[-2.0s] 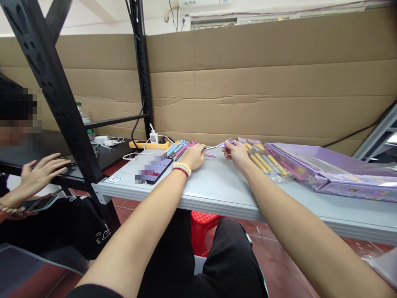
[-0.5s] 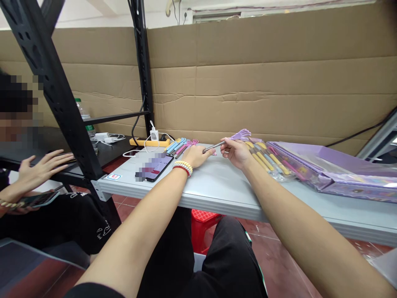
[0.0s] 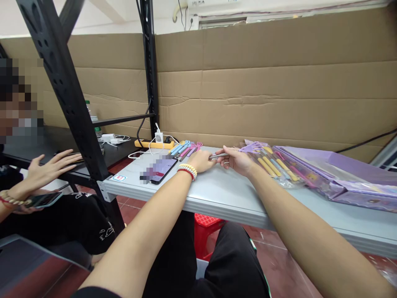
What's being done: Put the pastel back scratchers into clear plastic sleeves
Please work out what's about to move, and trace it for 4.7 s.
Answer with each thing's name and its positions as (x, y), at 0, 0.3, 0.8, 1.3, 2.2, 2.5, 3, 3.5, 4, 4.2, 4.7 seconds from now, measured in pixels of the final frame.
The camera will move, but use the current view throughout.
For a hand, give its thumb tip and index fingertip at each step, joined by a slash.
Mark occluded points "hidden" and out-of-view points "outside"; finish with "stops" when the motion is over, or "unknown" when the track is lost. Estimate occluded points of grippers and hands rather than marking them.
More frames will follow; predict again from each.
purple telescopic back scratcher: (232, 152) (236, 150) (236, 147) (236, 147) (235, 148) (237, 146) (243, 143) (242, 143) (241, 144) (241, 144) (246, 146)
left hand: (218, 160)/(212, 163) (212, 158)/(208, 158) (212, 164)/(209, 165) (206, 160)/(200, 156) (195, 157)/(194, 157) unknown
right hand: (221, 147)/(216, 154) (225, 143)/(224, 150) (220, 150)/(222, 151) (219, 150)/(224, 152) (219, 153)/(223, 155) (222, 147)/(224, 151) (230, 138)/(229, 147) (228, 139)/(228, 148) (227, 139)/(227, 149) (227, 140)/(227, 149) (245, 132)/(231, 143)

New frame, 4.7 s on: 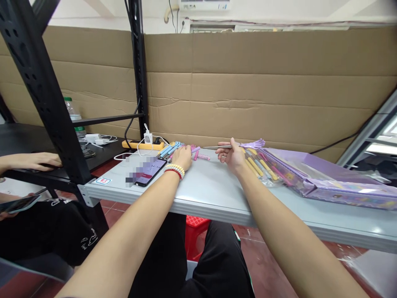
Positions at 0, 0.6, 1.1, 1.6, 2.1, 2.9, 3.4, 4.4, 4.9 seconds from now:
purple telescopic back scratcher: (232, 147) (231, 149) (229, 149) (228, 149) (226, 150) (229, 150) (229, 149) (220, 151) (216, 150)
purple handle grip: (194, 151) (197, 151) (194, 155) (195, 155) (194, 157) (196, 159) (195, 156) (187, 148) (181, 146)
left hand: (190, 155)/(190, 152) (193, 154)/(198, 152) (201, 153)/(195, 157) (197, 158)/(194, 158) (196, 160)/(195, 158) (203, 161)/(201, 161) (203, 158)/(199, 160) (187, 149)/(182, 145) (187, 147)/(174, 141)
right hand: (231, 134)/(219, 145) (228, 141)/(220, 147) (223, 146)/(219, 153) (223, 145)/(220, 155) (222, 145)/(219, 157) (223, 147)/(220, 154) (223, 145)/(222, 154) (240, 144)/(242, 145) (228, 147)/(230, 148)

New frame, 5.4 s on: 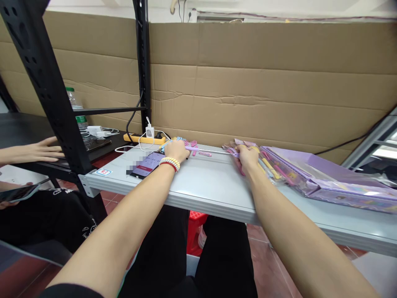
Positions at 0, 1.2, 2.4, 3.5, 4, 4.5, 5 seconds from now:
purple handle grip: (189, 148) (189, 152) (189, 149) (190, 150) (191, 151) (195, 153) (192, 152)
left hand: (186, 150)/(182, 149) (191, 153)/(183, 153) (192, 151)/(183, 150) (198, 151)/(190, 153) (200, 150)/(189, 156) (205, 154)/(193, 160) (201, 152)/(190, 154)
right hand: (237, 147)/(238, 151) (233, 150)/(236, 154) (231, 145)/(230, 151) (223, 149)/(228, 158) (238, 145)/(235, 150) (245, 145)/(243, 151) (235, 151)/(233, 155)

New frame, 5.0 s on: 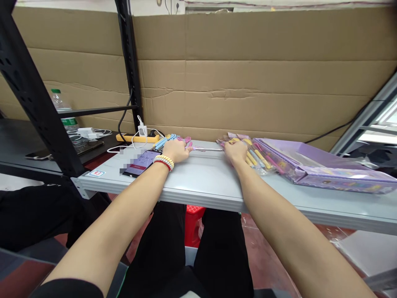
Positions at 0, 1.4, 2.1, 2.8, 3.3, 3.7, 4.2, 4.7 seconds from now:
purple telescopic back scratcher: (211, 150) (208, 148) (208, 149) (208, 150) (211, 145) (208, 149) (213, 144) (215, 140)
purple handle grip: (185, 148) (187, 147) (191, 150) (192, 152) (193, 146) (191, 146) (201, 149) (201, 145)
left hand: (194, 147)/(183, 151) (197, 145)/(186, 148) (200, 147)/(190, 151) (202, 149)/(191, 153) (192, 148)/(190, 150) (189, 146)/(188, 147) (201, 152)/(197, 154) (196, 137)/(197, 139)
right hand: (227, 144)/(226, 148) (218, 144)/(217, 146) (215, 146)/(215, 146) (215, 148)/(214, 150) (221, 139)/(223, 139) (209, 146)/(215, 146) (203, 145)/(206, 144) (207, 136)/(210, 144)

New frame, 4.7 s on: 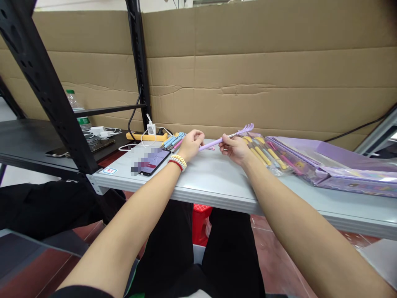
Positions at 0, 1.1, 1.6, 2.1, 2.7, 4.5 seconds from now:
purple telescopic back scratcher: (226, 138) (215, 157) (215, 158) (220, 143) (213, 143) (235, 134)
purple handle grip: (211, 144) (227, 169) (223, 175) (208, 149) (200, 148) hidden
left hand: (206, 136)/(206, 138) (198, 138)/(198, 141) (202, 138)/(200, 139) (211, 153)/(213, 149) (210, 147)/(209, 146) (208, 141)/(206, 142)
right hand: (218, 135)/(221, 143) (208, 153)/(207, 155) (209, 155)/(211, 158) (210, 148)/(213, 147) (217, 138)/(220, 141) (272, 114)/(277, 122)

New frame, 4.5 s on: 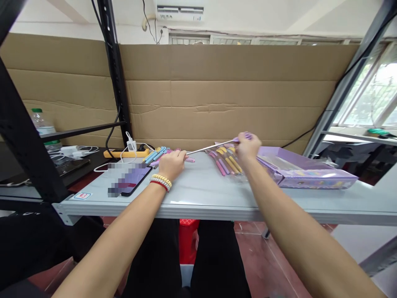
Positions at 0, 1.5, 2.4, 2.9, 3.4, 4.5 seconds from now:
purple telescopic back scratcher: (210, 147) (241, 153) (228, 150) (250, 155) (189, 155) (196, 160)
left hand: (187, 156)/(186, 156) (187, 161)/(186, 161) (177, 157)/(176, 159) (178, 159)/(175, 160) (190, 157)/(183, 159) (192, 166)/(192, 164)
right hand: (237, 129)/(241, 135) (295, 137)/(301, 144) unknown

